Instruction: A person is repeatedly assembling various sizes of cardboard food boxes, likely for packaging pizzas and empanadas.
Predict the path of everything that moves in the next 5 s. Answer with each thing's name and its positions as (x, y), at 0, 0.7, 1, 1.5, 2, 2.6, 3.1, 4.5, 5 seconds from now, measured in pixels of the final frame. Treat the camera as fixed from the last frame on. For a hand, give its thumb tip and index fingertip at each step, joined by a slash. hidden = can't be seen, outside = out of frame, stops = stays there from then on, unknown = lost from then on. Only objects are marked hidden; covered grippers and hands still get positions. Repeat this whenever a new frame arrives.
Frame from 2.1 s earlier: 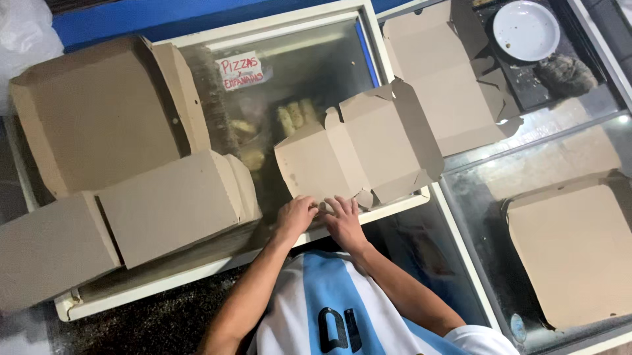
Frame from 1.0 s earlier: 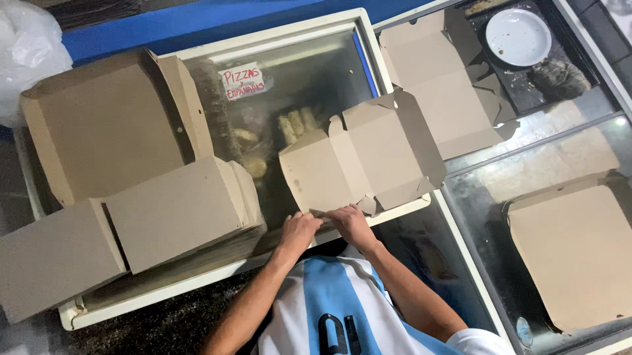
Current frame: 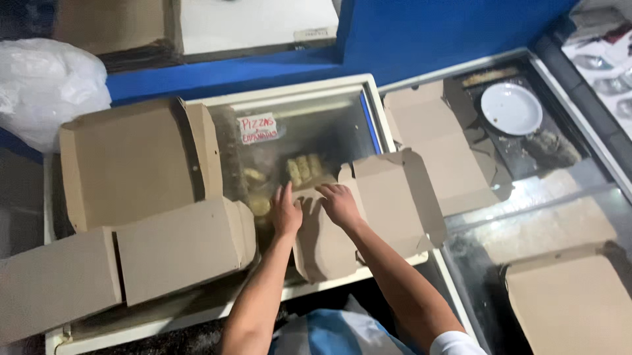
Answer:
small brown cardboard clamshell box: (365, 212) (361, 217) (362, 229) (363, 228) (366, 232) (364, 238) (366, 243) (456, 176) (457, 177)
left hand: (297, 202)/(289, 183) (297, 190)/(296, 187) (296, 197)/(296, 190) (298, 194)/(303, 188) (299, 191)/(303, 189) (292, 194)/(286, 190) (300, 255)/(284, 248) (428, 151)/(406, 139) (450, 151)/(434, 144)
right hand: (321, 200)/(315, 188) (310, 184)/(310, 183) (312, 192)/(311, 188) (314, 187)/(309, 187) (317, 192)/(315, 192) (326, 193)/(318, 178) (365, 181)/(366, 167) (472, 198)/(474, 200) (479, 209)/(481, 211)

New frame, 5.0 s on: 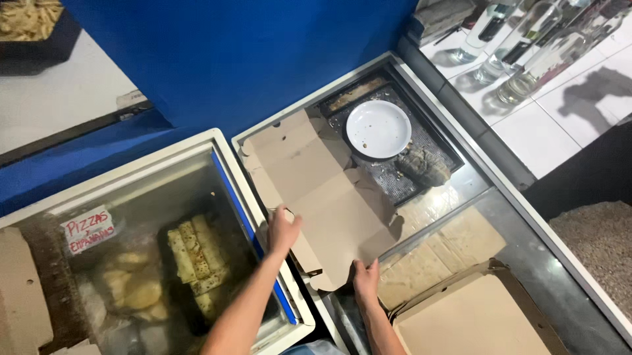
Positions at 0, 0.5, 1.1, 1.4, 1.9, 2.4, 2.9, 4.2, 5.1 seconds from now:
small brown cardboard clamshell box: (336, 222) (323, 209) (310, 196) (313, 198) (314, 186) stops
small brown cardboard clamshell box: outside outside outside outside outside outside outside outside (202, 313)
left hand: (299, 215)/(287, 206) (283, 187)/(259, 174) (310, 222)/(299, 207) (313, 237)/(305, 215) (271, 331)/(274, 327) outside outside outside (202, 345)/(220, 341)
right hand: (358, 260)/(362, 260) (359, 259)/(363, 255) (329, 240)/(351, 249) (352, 253)/(384, 240) (285, 295)/(298, 303) outside outside outside/(183, 352) (234, 341)/(251, 304)

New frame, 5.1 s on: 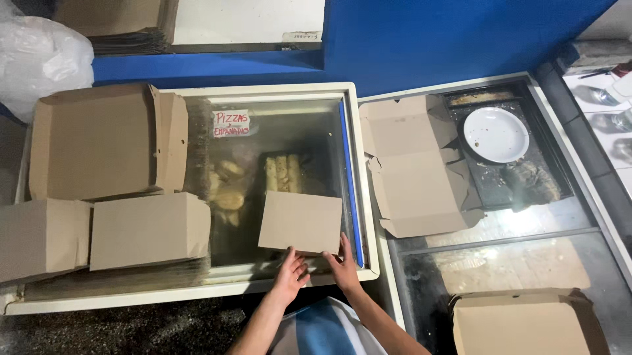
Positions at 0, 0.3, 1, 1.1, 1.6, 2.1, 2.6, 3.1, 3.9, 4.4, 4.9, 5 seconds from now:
small brown cardboard clamshell box: (301, 223) (303, 220) (304, 224) (304, 225) (307, 227) (311, 220) (308, 207) (321, 211) (309, 212) (303, 211) stops
left hand: (292, 248)/(302, 253) (292, 247)/(303, 252) (307, 251)/(310, 255) (309, 252)/(312, 257) (311, 254)/(314, 261) (301, 228)/(308, 236) (282, 178)/(282, 185) (322, 193)/(306, 161) (324, 191)/(316, 170) (298, 164)/(285, 145) (266, 222)/(249, 212) (269, 229)/(251, 217)
right hand: (326, 251)/(342, 233) (326, 261)/(346, 233) (330, 247)/(346, 224) (330, 246)/(336, 230) (328, 252)/(328, 257) (341, 250)/(337, 248) (345, 248)/(355, 239) (335, 255)/(349, 228) (333, 221)/(330, 206) (333, 220)/(339, 202) (333, 230)/(347, 215) (331, 230)/(345, 215)

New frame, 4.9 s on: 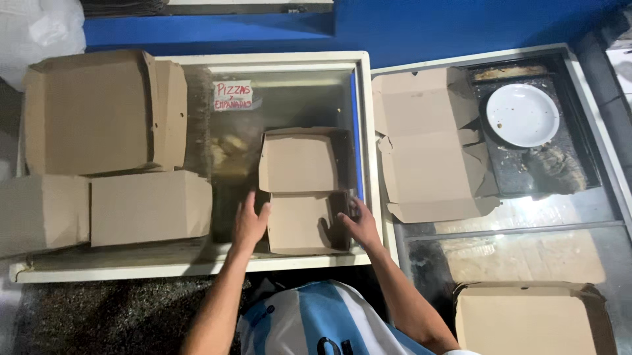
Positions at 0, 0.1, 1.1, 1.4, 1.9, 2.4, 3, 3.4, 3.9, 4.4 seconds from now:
small brown cardboard clamshell box: (304, 193) (304, 193) (285, 189) (277, 187) (273, 186) (272, 188) (266, 188) (269, 193) (268, 196) (264, 196)
left hand: (268, 203)/(251, 192) (271, 211)/(253, 198) (283, 240)/(280, 242) (294, 235)/(284, 235) (304, 234)/(297, 240) (301, 233)/(298, 234) (278, 221)/(276, 228) (279, 228)/(278, 226) (273, 224)/(273, 231) (264, 230)/(270, 228)
right hand: (338, 214)/(353, 198) (336, 214)/(351, 198) (333, 231)/(334, 216) (301, 258)/(302, 251) (307, 252)/(306, 251) (317, 248)/(320, 248) (299, 242)/(301, 226) (292, 227)/(290, 224) (287, 229)/(285, 227) (294, 235)/(292, 231)

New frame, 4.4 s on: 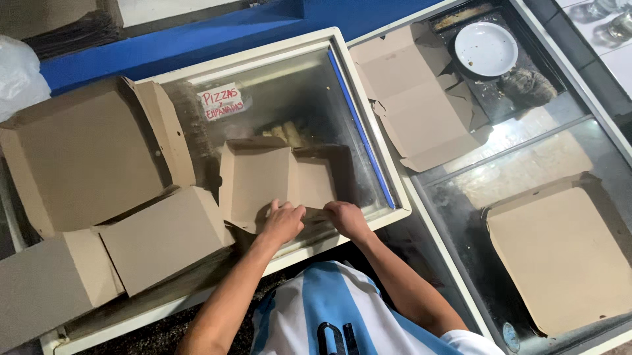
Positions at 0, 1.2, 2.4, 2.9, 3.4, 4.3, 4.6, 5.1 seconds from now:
small brown cardboard clamshell box: (286, 186) (302, 199) (313, 204) (309, 204) (315, 202) (309, 208) (312, 205) (312, 203)
left hand: (298, 218)/(301, 215) (319, 146)/(319, 144) (328, 159)/(334, 159) (338, 163)/(341, 166) (314, 166)/(315, 156) (302, 174)/(307, 173) (304, 174)/(307, 173) (308, 169)/(306, 170)
right hand: (328, 212)/(324, 210) (343, 139)/(339, 136) (350, 154)/(345, 153) (345, 151)/(343, 152) (361, 141)/(356, 144) (324, 171)/(325, 170) stops

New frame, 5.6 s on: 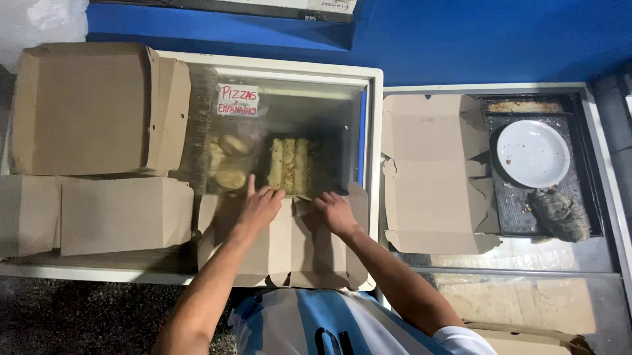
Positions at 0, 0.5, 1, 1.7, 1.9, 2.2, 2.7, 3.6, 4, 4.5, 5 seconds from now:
small brown cardboard clamshell box: (281, 242) (289, 236) (290, 233) (288, 233) (288, 235) (291, 237) (284, 240) (298, 237) (298, 240) (286, 241) (300, 239)
left hand: (278, 201)/(277, 201) (261, 208)/(258, 192) (208, 268)/(216, 252) (221, 268)/(221, 268) (221, 266)/(221, 268) (208, 272)/(207, 273) (211, 229)/(221, 218) (232, 185)/(240, 185) (225, 185)/(225, 181) (216, 243)/(207, 213) (215, 247)/(210, 218)
right hand: (320, 208)/(318, 207) (340, 187)/(340, 176) (285, 265)/(293, 263) (234, 265)/(235, 264) (240, 265)/(237, 259) (250, 258)/(243, 249) (233, 279)/(240, 273) (255, 201)/(254, 200) (254, 204)/(255, 198) (337, 232)/(362, 219) (386, 278)/(393, 276)

